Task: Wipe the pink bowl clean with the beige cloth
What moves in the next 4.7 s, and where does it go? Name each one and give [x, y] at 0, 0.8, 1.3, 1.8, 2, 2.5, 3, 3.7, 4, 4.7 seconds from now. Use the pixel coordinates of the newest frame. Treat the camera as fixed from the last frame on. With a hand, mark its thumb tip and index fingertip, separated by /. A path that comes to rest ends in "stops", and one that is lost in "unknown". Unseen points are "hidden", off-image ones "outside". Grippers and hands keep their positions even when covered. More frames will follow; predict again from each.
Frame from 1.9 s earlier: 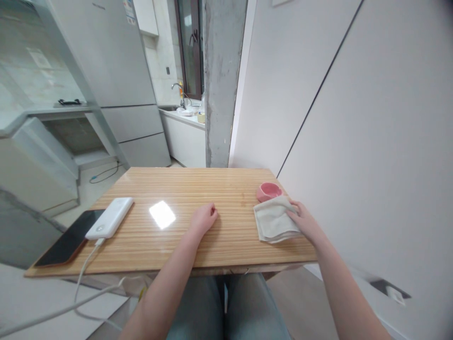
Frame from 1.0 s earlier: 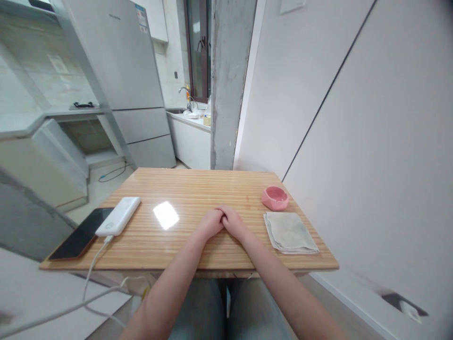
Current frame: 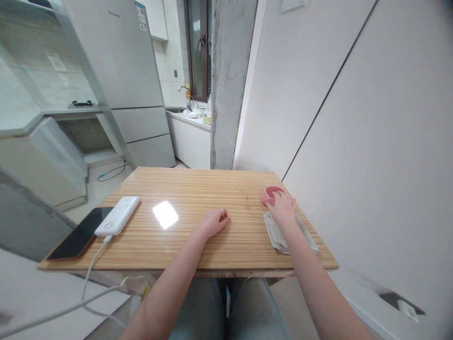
pink bowl: [272, 195] [194, 192] [183, 197] stops
beige cloth: [290, 234] [290, 234] [290, 234] [290, 234] [286, 232] [234, 231] [167, 230] stops
left hand: [227, 219]/[227, 221] [229, 217]/[229, 213] [226, 220]/[225, 222] [228, 218]/[227, 221] [228, 219]/[228, 222] [209, 241]/[212, 237] [183, 234]/[184, 221] [236, 209]/[239, 203] stops
right hand: [268, 201]/[269, 193] [194, 204]/[194, 202] [183, 207]/[184, 205] [253, 208]/[257, 192] [292, 222]/[301, 216] unknown

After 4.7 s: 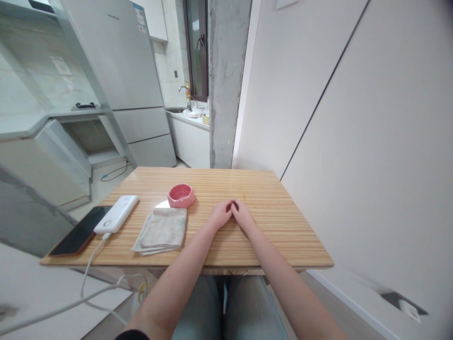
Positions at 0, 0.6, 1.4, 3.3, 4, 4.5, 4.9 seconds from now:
pink bowl: [181, 195] [181, 193] [225, 205] [224, 211] [219, 215] [211, 187] [205, 189]
beige cloth: [162, 230] [162, 230] [162, 230] [215, 177] [226, 204] [222, 190] [219, 191]
left hand: [233, 208]/[238, 203] [192, 200]/[189, 197] [233, 218]/[234, 214] [211, 201]/[215, 205] [212, 201]/[214, 207] [212, 190]/[208, 182] [207, 193]/[204, 185]
right hand: [232, 205]/[227, 204] [240, 197]/[236, 201] [237, 198]/[232, 198] [224, 181]/[222, 181] [225, 221]/[223, 216] [216, 204]/[215, 204] [216, 203]/[215, 204]

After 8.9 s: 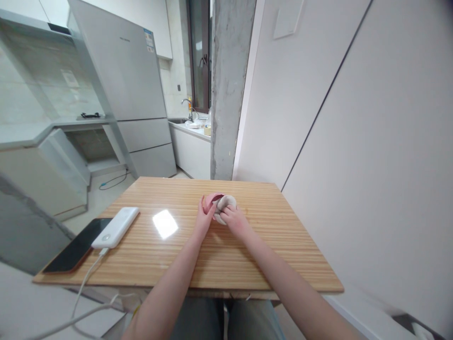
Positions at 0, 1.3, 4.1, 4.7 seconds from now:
pink bowl: [211, 201] [213, 201] hidden [218, 215]
right hand: [222, 217]/[222, 219] [222, 221]/[218, 218] [228, 213]/[222, 208] [227, 214]/[220, 210]

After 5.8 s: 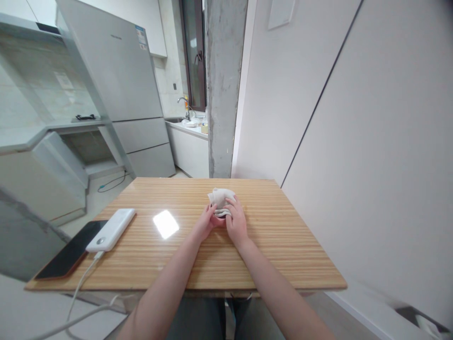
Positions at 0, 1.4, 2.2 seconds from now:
pink bowl: [219, 218] [224, 215] [216, 203]
beige cloth: [222, 200] [238, 197] [234, 198]
left hand: [216, 203]/[220, 201] [219, 206]/[222, 203] [210, 200]/[213, 194]
right hand: [230, 215]/[221, 210] [237, 202]/[239, 196] [229, 207]/[228, 197]

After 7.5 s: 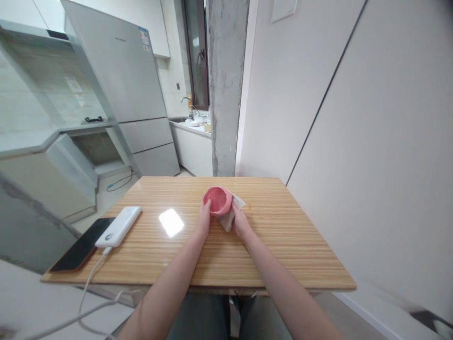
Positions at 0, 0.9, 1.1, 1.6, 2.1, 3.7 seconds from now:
pink bowl: [215, 203] [223, 207] [221, 204] [210, 198] [216, 201] [269, 201]
beige cloth: [230, 214] [238, 203] [237, 206] [230, 207] [225, 222] [224, 218]
right hand: [232, 201]/[226, 200] [236, 200]/[231, 198] [234, 201]/[230, 199] [232, 201]/[229, 199] [235, 205]/[236, 196] [276, 194]/[275, 190]

